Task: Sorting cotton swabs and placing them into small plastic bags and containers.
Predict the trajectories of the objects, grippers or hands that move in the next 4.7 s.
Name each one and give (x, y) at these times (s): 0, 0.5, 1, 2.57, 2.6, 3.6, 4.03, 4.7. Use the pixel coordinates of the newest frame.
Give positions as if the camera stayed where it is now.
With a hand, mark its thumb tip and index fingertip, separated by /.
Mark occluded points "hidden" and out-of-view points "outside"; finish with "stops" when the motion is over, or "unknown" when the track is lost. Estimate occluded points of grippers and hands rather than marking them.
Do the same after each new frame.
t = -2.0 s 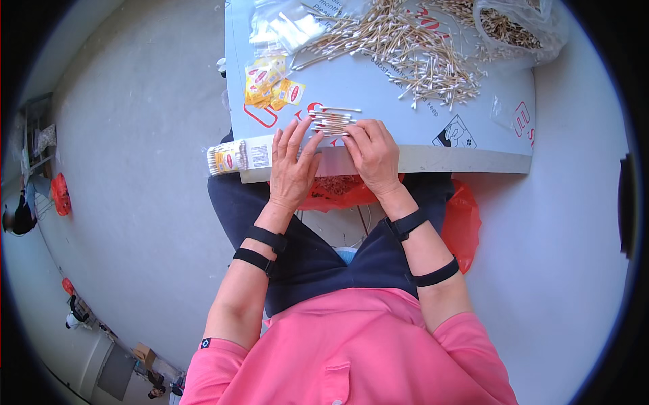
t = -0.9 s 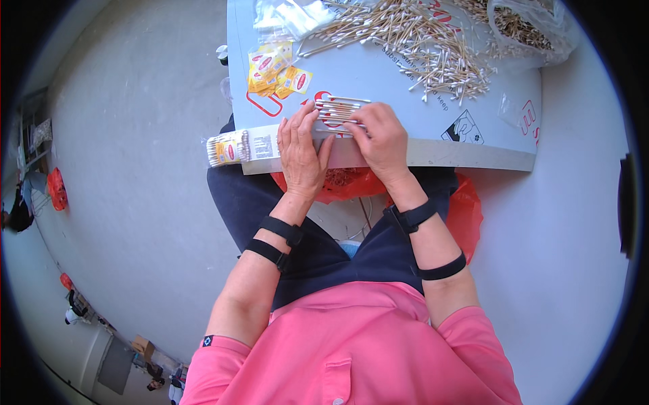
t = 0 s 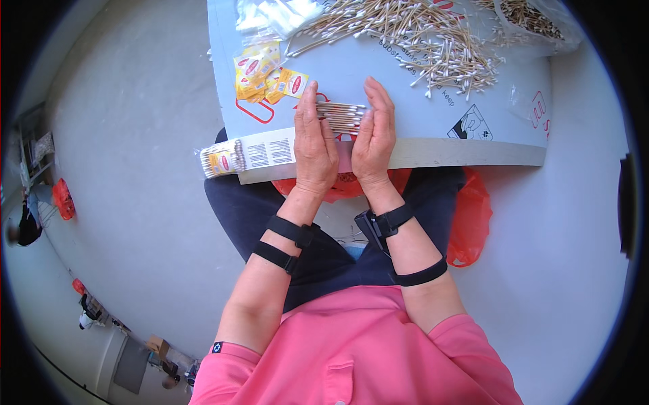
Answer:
small bunch of cotton swabs: (342, 117) (339, 121) (341, 119) (343, 120) (341, 118) (340, 119) (289, 142) (277, 146)
left hand: (324, 120)/(310, 85) (306, 114)/(289, 78) (332, 118)/(317, 81) (322, 112)/(302, 79) (322, 111)/(302, 79) (323, 111)/(311, 78) (272, 130)/(253, 104) (287, 164)/(246, 122)
right hand: (372, 111)/(371, 85) (378, 115)/(381, 86) (367, 107)/(364, 80) (371, 109)/(370, 81) (374, 108)/(372, 81) (371, 104)/(367, 76) (310, 125)/(302, 99) (330, 148)/(315, 123)

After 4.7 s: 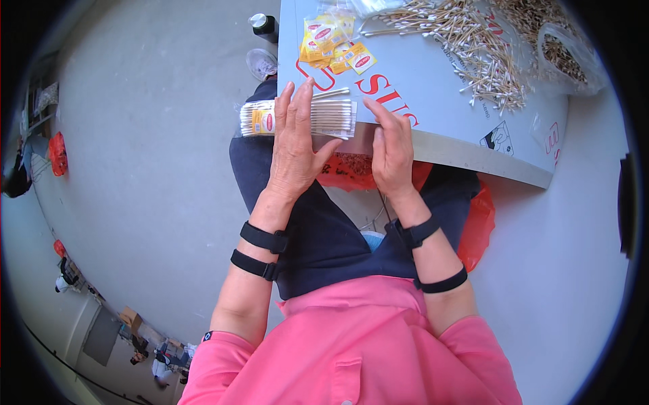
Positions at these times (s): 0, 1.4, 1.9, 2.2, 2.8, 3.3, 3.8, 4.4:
small bunch of cotton swabs: (331, 115) (315, 113) (302, 113) stops
small clear swab bag with yellow label: (260, 118) (281, 112) (281, 112) (272, 114) (273, 112) (274, 113) (268, 112) (266, 113)
left hand: (331, 137)/(308, 83) (256, 96)/(275, 100) (257, 95)/(276, 98) (245, 99)/(267, 99) (251, 106)/(258, 94) stops
right hand: (380, 129)/(374, 101) (323, 125)/(322, 91) (308, 125)/(304, 95) (306, 125)/(302, 93) (300, 123)/(298, 91) (328, 114)/(327, 83) (324, 117)/(319, 87) (326, 108)/(323, 79)

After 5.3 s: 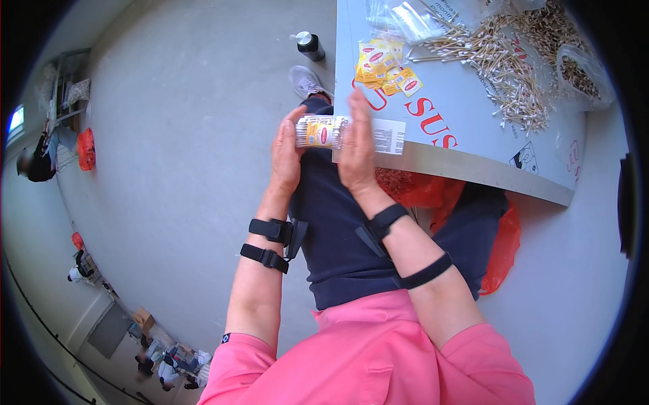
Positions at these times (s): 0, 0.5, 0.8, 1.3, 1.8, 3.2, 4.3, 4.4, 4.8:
small clear swab bag with yellow label: (319, 132) (306, 131) (270, 157) (416, 254) (484, 334) (481, 333) (469, 335) (471, 329) (472, 306)
left hand: (284, 119)/(297, 107) (303, 128)/(304, 114) (268, 156)/(266, 137) (415, 280)/(423, 232) (476, 334)/(491, 313) (477, 332)/(477, 316) (464, 328)/(489, 329) (464, 325)/(485, 320) (455, 307)/(482, 307)
right hand: (344, 122)/(343, 96) (325, 121)/(323, 96) (335, 122)/(331, 93) (518, 264)/(473, 198) (505, 342)/(506, 334) (475, 361)/(506, 324) (471, 347)/(480, 340) (471, 346)/(481, 340) (466, 328)/(481, 325)

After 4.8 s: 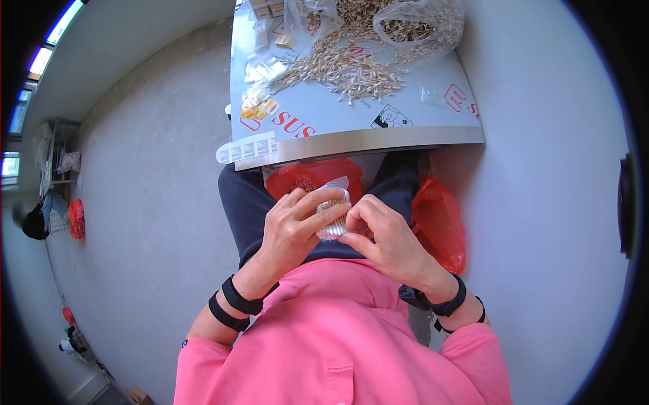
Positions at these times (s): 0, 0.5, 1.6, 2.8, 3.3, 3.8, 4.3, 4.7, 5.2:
small clear swab bag with yellow label: (333, 211) (341, 202) (321, 150) (312, 137) (318, 132) (317, 133) (326, 149) (326, 158) (338, 164)
left hand: (330, 227)/(343, 207) (336, 230)/(346, 216) (322, 145)/(319, 143) (314, 136)/(313, 137) (292, 125)/(287, 121) (310, 161)/(294, 130) (331, 166)/(337, 155) (330, 180)/(324, 146) (317, 177)/(324, 155)
right hand: (344, 238)/(356, 227) (346, 229)/(355, 220) (328, 144)/(331, 147) (322, 144)/(325, 139) (329, 134)/(331, 129) (330, 134)/(332, 127) (342, 139)/(347, 134) (348, 142)/(353, 141) (360, 147)/(359, 144)

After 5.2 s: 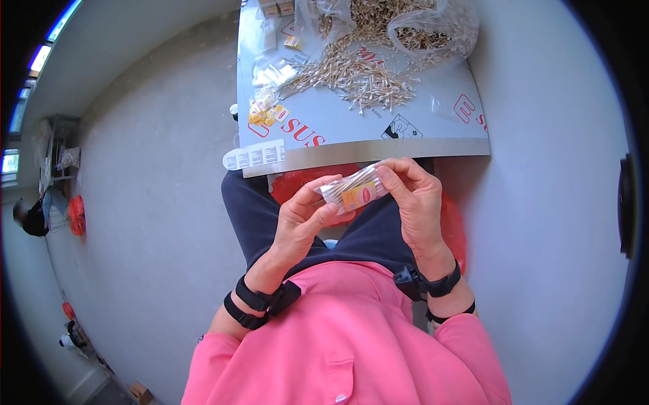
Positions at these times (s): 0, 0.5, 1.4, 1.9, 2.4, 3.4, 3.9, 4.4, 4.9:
small clear swab bag with yellow label: (355, 189) (357, 203) (359, 215) (353, 197) (346, 170) (345, 152) (354, 137) (351, 145) (373, 156)
left hand: (335, 202)/(341, 177) (327, 192)/(346, 183) (326, 211)/(352, 200) (323, 193)/(345, 181) (351, 185)/(352, 169) (345, 154)/(351, 140) (351, 141)/(351, 131) (345, 136)/(345, 135) (356, 159)/(357, 138)
right hand: (378, 173)/(376, 169) (380, 194)/(385, 199) (378, 212)/(387, 213) (368, 214)/(379, 196) (354, 180)/(360, 161) (357, 152)/(360, 142) (359, 136)/(362, 132) (362, 131)/(364, 128) (371, 174)/(368, 158)

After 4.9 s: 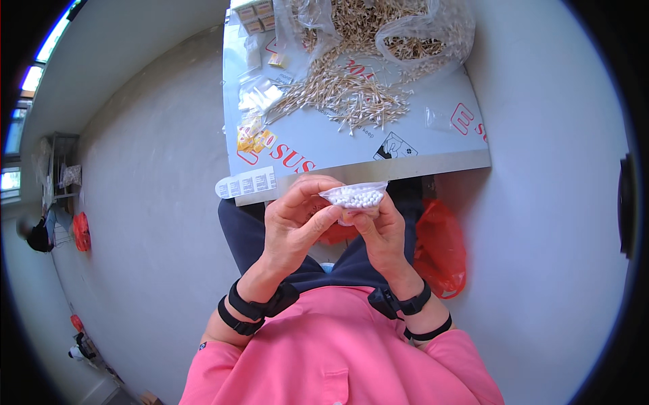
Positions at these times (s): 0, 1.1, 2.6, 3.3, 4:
small clear swab bag with yellow label: (355, 198) (342, 270) (344, 281) (347, 286) (352, 274)
left hand: (335, 207)/(336, 182) (341, 269)/(343, 256) (339, 272)/(345, 265) (341, 273)/(340, 268) (343, 279)/(349, 255)
right hand: (354, 216)/(352, 197) (357, 259)/(363, 254) (353, 271)/(354, 265) (356, 273)/(360, 271) (374, 261)/(372, 254)

